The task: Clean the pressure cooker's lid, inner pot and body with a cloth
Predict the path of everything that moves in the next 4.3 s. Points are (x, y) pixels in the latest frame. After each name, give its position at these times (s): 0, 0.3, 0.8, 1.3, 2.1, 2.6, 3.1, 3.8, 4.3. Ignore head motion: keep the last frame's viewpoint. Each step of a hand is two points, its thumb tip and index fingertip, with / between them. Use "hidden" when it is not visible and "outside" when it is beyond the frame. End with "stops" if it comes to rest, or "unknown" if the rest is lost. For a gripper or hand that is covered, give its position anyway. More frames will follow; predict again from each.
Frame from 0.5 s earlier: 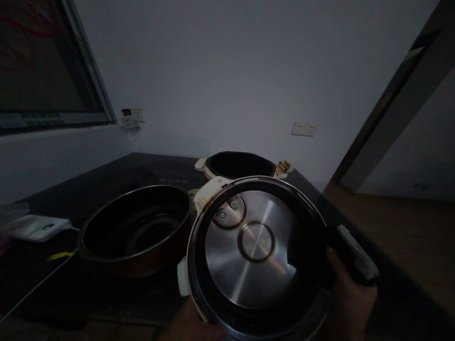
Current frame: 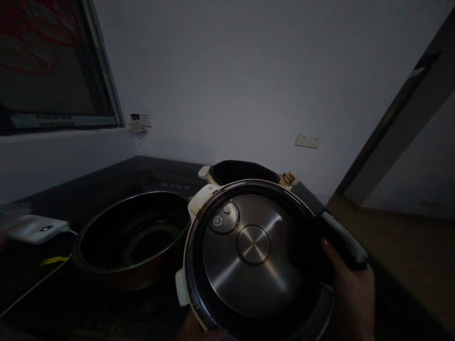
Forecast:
dark cleaning cloth: (331, 246) (351, 237) (265, 241) (253, 216) (270, 218) (273, 285) (218, 277) (248, 303) (280, 233)
left hand: (217, 330)/(222, 278) (230, 334)/(232, 280) (239, 337)/(237, 280) (240, 338)/(238, 282) (239, 330)/(235, 287) (238, 333)/(238, 291) unknown
right hand: (318, 236)/(327, 233) (346, 228)/(355, 224) (276, 262)/(254, 229) (256, 236)/(239, 207) (273, 238)/(259, 212) (280, 315)/(263, 277) (217, 306)/(208, 259) (267, 333)/(237, 299) (289, 253)/(274, 228)

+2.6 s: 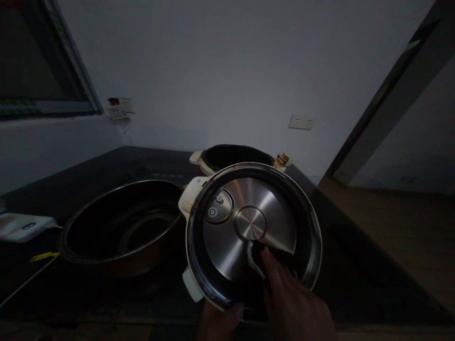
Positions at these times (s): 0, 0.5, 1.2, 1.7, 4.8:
dark cleaning cloth: (269, 260) (216, 257) (246, 277) (275, 212) (251, 210)
right hand: (276, 284)/(260, 253) (216, 282)/(205, 241) (264, 300)/(235, 275) (283, 229)/(269, 208) (255, 233)/(232, 212)

